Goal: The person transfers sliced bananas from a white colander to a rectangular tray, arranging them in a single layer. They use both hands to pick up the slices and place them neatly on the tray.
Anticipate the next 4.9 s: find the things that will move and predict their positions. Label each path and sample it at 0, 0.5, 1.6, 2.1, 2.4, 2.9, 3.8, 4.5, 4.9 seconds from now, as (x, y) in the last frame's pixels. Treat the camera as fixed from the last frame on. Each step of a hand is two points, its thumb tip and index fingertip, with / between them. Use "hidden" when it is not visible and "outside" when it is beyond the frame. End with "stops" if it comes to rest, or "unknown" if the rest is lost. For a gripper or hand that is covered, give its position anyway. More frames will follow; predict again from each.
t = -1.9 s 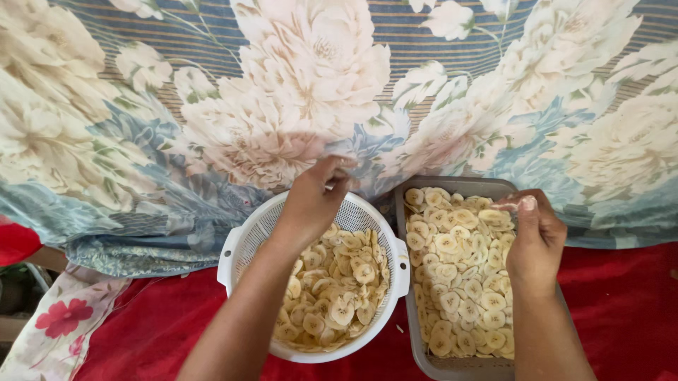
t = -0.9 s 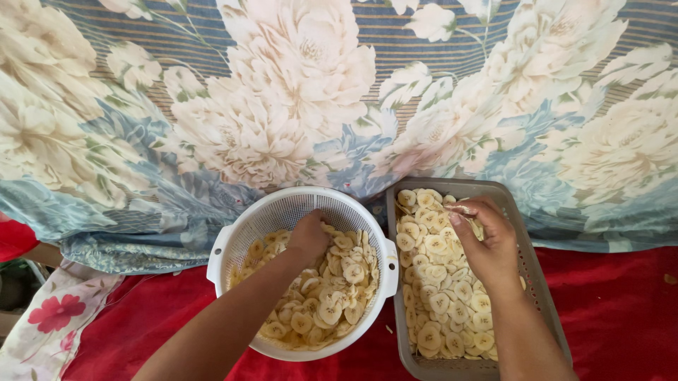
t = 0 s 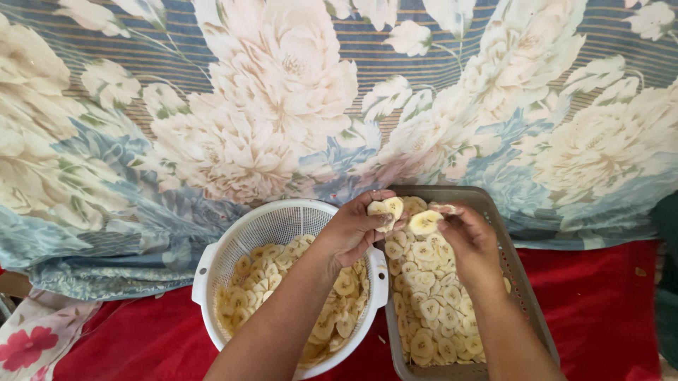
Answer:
small stack of banana slices: (386, 212) (386, 215) (396, 219) (396, 218) (401, 227) (401, 231) (411, 225) (400, 230) (394, 228)
left hand: (389, 215)/(394, 197) (399, 220)/(393, 202) (396, 218)/(401, 199) (398, 233)/(400, 200) (405, 247)/(405, 216) (400, 254)/(413, 205) (402, 230)/(417, 213) (395, 228)/(409, 220) (393, 243)/(402, 203)
right hand: (439, 224)/(439, 210) (416, 229)/(412, 214) (410, 231)/(411, 210) (453, 210)/(454, 207) (407, 237)/(406, 217) (403, 247)/(396, 227) (431, 222)/(431, 211) (439, 215)/(438, 209) (408, 242)/(398, 224)

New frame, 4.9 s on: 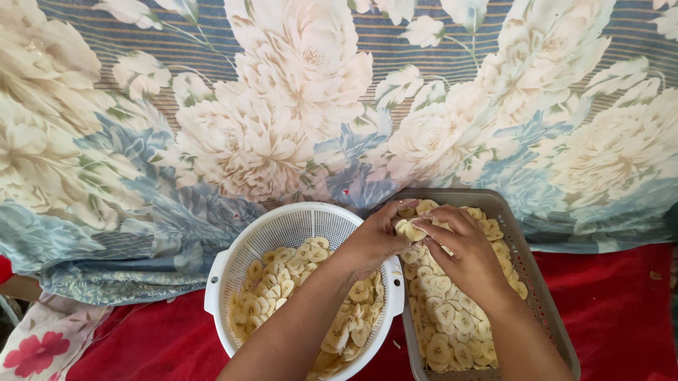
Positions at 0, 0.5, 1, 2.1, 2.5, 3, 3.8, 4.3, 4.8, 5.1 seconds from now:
small stack of banana slices: (411, 229) (407, 228) (403, 228) (432, 228) hidden hidden hidden hidden hidden hidden
left hand: (410, 245)/(418, 205) (405, 245)/(410, 195) (402, 215)/(405, 194) (422, 241)/(432, 210) (343, 235)/(351, 217) (299, 267)/(308, 259) (355, 252)/(340, 248) (356, 273)/(359, 257) (352, 291)/(369, 261) (343, 275)/(355, 253)
right hand: (426, 243)/(417, 224) (458, 223)/(461, 209) (447, 226)/(452, 219) (448, 227)/(445, 220) (504, 205)/(508, 203) (505, 204)/(506, 201) (489, 209)/(492, 203) (479, 214)/(478, 207) (474, 218)/(474, 210) (470, 219)/(471, 210)

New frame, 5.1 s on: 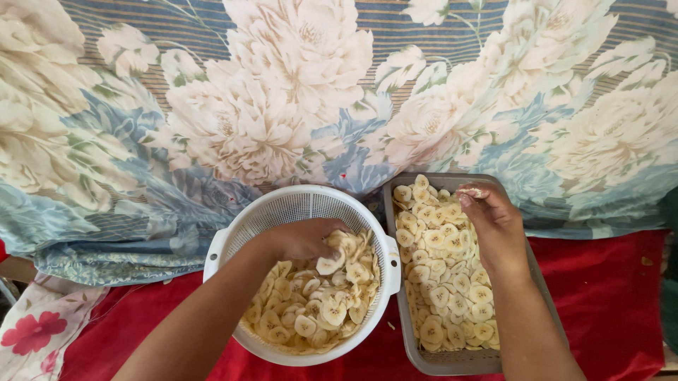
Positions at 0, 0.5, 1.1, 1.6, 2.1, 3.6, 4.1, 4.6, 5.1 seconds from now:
large clump of banana slices: (336, 252) (388, 237) (395, 195) (407, 208) (403, 208) (400, 199) (397, 198) (405, 212) (406, 210)
left hand: (337, 258)/(349, 237) (384, 247)/(397, 222) (385, 193)/(392, 173) (398, 221)/(402, 183) (398, 217)/(401, 179) (400, 221)/(393, 178) (394, 206)/(390, 173) (407, 217)/(414, 192) (400, 213)/(411, 190)
right hand: (464, 202)/(465, 193) (421, 219)/(420, 201) (436, 219)/(440, 203) (413, 220)/(418, 199) (414, 218)/(419, 207) (411, 227)/(402, 204) (459, 202)/(451, 188) (425, 216)/(419, 200) (466, 195)/(460, 190)

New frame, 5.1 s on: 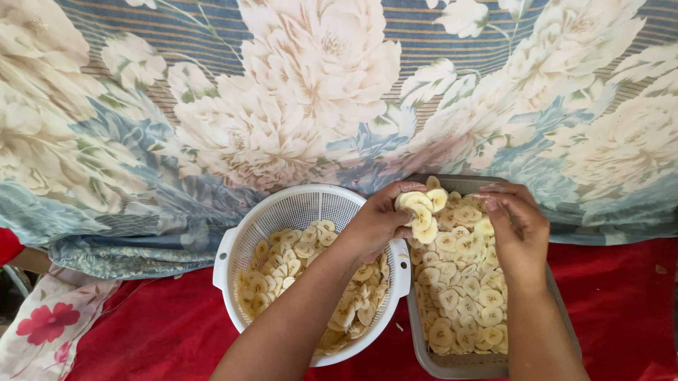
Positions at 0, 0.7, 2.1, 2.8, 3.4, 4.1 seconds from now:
large clump of banana slices: (421, 212) (407, 193) (415, 205) (417, 199) (414, 191) (425, 198)
left hand: (415, 215)/(426, 191) (400, 196)/(403, 167) (415, 208)/(420, 183) (408, 212)/(416, 176) (404, 207)/(413, 168) (422, 218)/(427, 179)
right hand: (485, 199)/(479, 194) (459, 217)/(461, 205) (456, 207)/(457, 190) (429, 232)/(429, 208) (468, 210)/(466, 198) (427, 224)/(428, 200)

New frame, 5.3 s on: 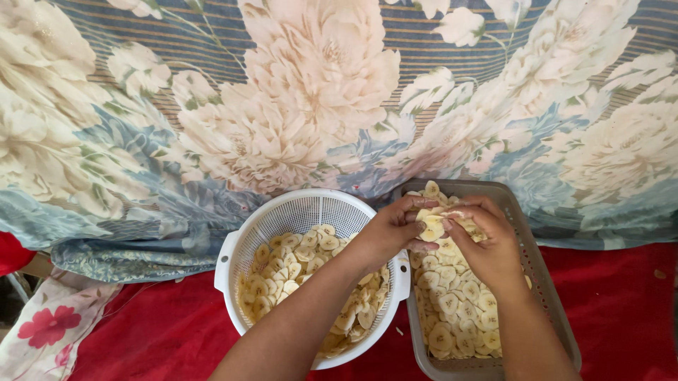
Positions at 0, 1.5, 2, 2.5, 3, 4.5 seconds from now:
left hand: (424, 226)/(436, 205) (417, 210)/(426, 202) (430, 221)/(436, 214) (377, 267)/(367, 251) (362, 255)/(360, 245) (413, 212)/(425, 209)
right hand: (445, 224)/(449, 213) (445, 224)/(447, 213) (441, 230)/(443, 210) (507, 200)/(499, 205) (486, 206)/(496, 193) (483, 201)/(484, 191)

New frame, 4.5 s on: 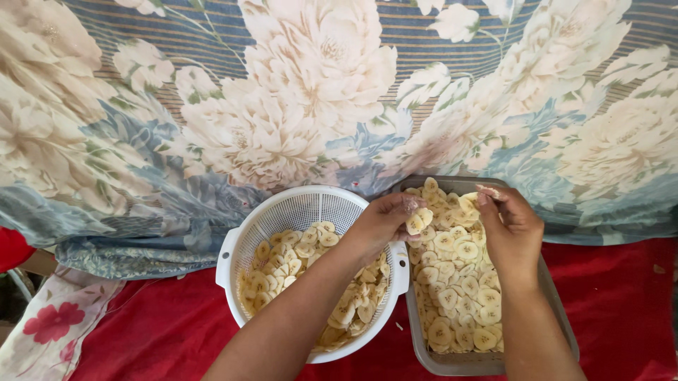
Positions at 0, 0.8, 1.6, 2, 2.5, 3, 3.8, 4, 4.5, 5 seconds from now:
small bunch of banana slices: (418, 220) (432, 216) (428, 214) (424, 208) (442, 217) (432, 209) (430, 204) (430, 208) (429, 205) (426, 204)
single banana slice: hidden hidden (476, 197) (509, 192) hidden hidden hidden hidden hidden hidden
left hand: (413, 207)/(424, 205) (431, 224)/(432, 221) (422, 219)/(425, 214) (417, 214)/(419, 212) (421, 222)/(427, 218) (413, 216)/(427, 192) (419, 217)/(424, 188) stops
right hand: (481, 196)/(482, 185) (454, 204)/(454, 197) (491, 197)/(492, 192) (519, 187)/(523, 179) (455, 216)/(452, 203) (429, 234)/(428, 212) (435, 210)/(442, 204) (438, 205)/(441, 200) (429, 213)/(437, 199) (436, 214)/(435, 198)

